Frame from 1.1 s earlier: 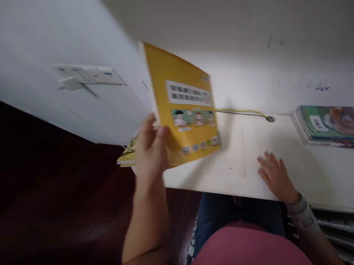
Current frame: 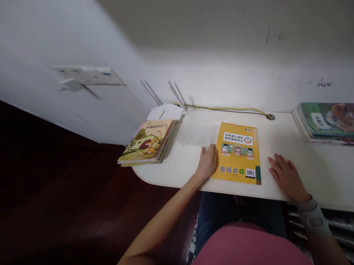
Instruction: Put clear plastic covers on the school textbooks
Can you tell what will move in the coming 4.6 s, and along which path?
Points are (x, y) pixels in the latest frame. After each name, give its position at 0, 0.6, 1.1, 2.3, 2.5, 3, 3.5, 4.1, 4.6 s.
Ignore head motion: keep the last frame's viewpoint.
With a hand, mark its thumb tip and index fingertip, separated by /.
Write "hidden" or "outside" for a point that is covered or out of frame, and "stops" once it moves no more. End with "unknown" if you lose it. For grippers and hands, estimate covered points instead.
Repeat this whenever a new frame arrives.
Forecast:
yellow workbook: (238, 153) (223, 153) (217, 150) (217, 150) (215, 147) (217, 147) (229, 150) stops
left hand: (216, 150)/(218, 148) (201, 150)/(203, 148) (199, 155)/(193, 150) (216, 163)/(214, 146) (235, 174)/(229, 148) (208, 166)/(191, 149) (250, 169)/(263, 160) (255, 171)/(266, 164) (261, 173)/(267, 166)
right hand: (272, 170)/(269, 159) (270, 170)/(267, 160) (246, 178)/(243, 165) (233, 180)/(230, 169) (232, 167)/(230, 170) (230, 160)/(233, 168) (271, 170)/(268, 160) (271, 179)/(272, 164) (269, 178)/(275, 162)

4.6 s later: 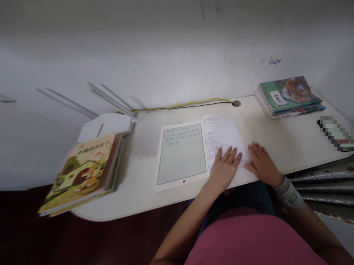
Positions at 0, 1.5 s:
left hand: (236, 163)/(241, 154) (164, 167)/(148, 154)
right hand: (245, 165)/(248, 147) (228, 168)/(229, 153)

